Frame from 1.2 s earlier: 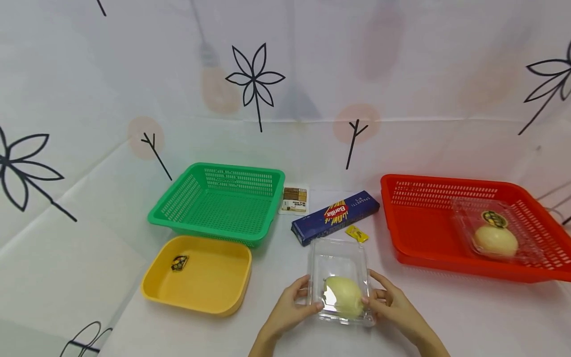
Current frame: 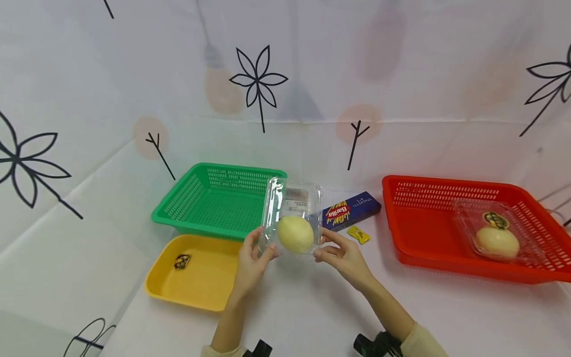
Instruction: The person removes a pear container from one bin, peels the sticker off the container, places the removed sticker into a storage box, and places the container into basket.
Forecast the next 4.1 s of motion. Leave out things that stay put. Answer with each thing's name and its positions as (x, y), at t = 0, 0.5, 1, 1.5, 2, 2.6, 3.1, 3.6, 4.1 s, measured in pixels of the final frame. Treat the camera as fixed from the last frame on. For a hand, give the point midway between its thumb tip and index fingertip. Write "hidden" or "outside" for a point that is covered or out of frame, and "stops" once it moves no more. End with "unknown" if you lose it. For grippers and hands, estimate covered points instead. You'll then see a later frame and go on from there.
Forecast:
clear plastic pear container: (293, 218) (262, 195) (232, 181) (216, 185) (210, 195) (211, 202) stops
left hand: (277, 237) (247, 213) (217, 199) (199, 199) (194, 201) (197, 202) (202, 198) (240, 186) (287, 191)
right hand: (325, 242) (293, 219) (262, 204) (243, 204) (235, 209) (236, 204) (243, 202) (292, 191) (386, 197)

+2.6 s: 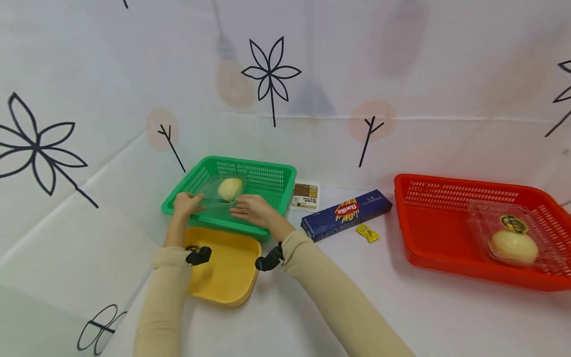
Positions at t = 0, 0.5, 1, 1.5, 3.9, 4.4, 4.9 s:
clear plastic pear container: (515, 237) (515, 237) (515, 237) (515, 237) hidden hidden (468, 212)
round black and yellow sticker: (514, 224) (514, 224) (514, 224) (514, 224) hidden hidden (469, 196)
left hand: (206, 195) (212, 191) (250, 181) (297, 187) unknown
right hand: (245, 198) (252, 197) (302, 188) (399, 196) unknown

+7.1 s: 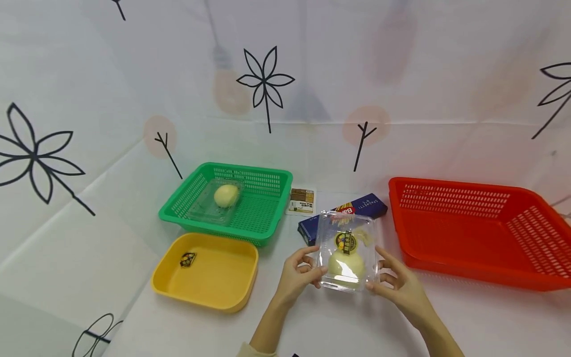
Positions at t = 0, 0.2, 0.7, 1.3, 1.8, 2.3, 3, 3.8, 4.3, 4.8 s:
clear plastic pear container: (345, 253) (343, 258) (339, 265) (341, 266) stops
round black and yellow sticker: (345, 242) (343, 247) (339, 254) (339, 254) (339, 254) (339, 257) stops
left hand: (331, 260) (328, 265) (325, 271) (339, 252) (350, 248) (354, 252) (351, 252) (347, 249) stops
right hand: (381, 268) (375, 272) (371, 278) (375, 251) stops

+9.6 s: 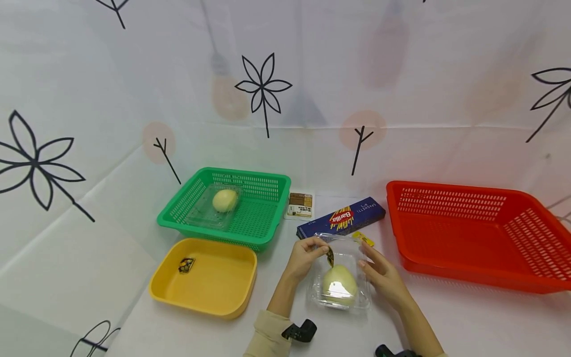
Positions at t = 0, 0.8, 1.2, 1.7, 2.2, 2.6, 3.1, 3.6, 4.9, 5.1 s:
clear plastic pear container: (339, 274) (339, 274) (339, 274) (339, 274) (339, 274) (339, 274) (339, 274) (339, 274) (310, 224) (296, 213)
round black and yellow sticker: (330, 257) (331, 245) (299, 245) (225, 258) (215, 269) (216, 277) stops
left hand: (337, 250) (332, 245) (301, 245) (228, 256) (214, 270) (214, 277) (236, 254) (308, 273) (291, 238) (279, 227)
right hand: (370, 254) (370, 254) (370, 254) (370, 254) (369, 254) (369, 254) (370, 255) (376, 270) (342, 240) (327, 232)

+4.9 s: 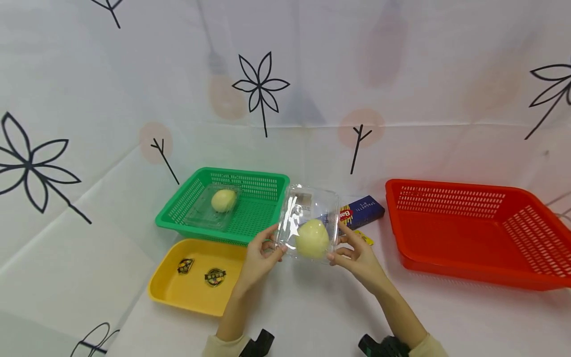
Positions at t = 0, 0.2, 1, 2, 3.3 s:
clear plastic pear container: (309, 224) (295, 213) (254, 196) (250, 210) (251, 214)
left hand: (290, 238) (278, 227) (234, 204) (233, 213) (238, 213)
right hand: (341, 239) (326, 231) (279, 206) (271, 215) (273, 225)

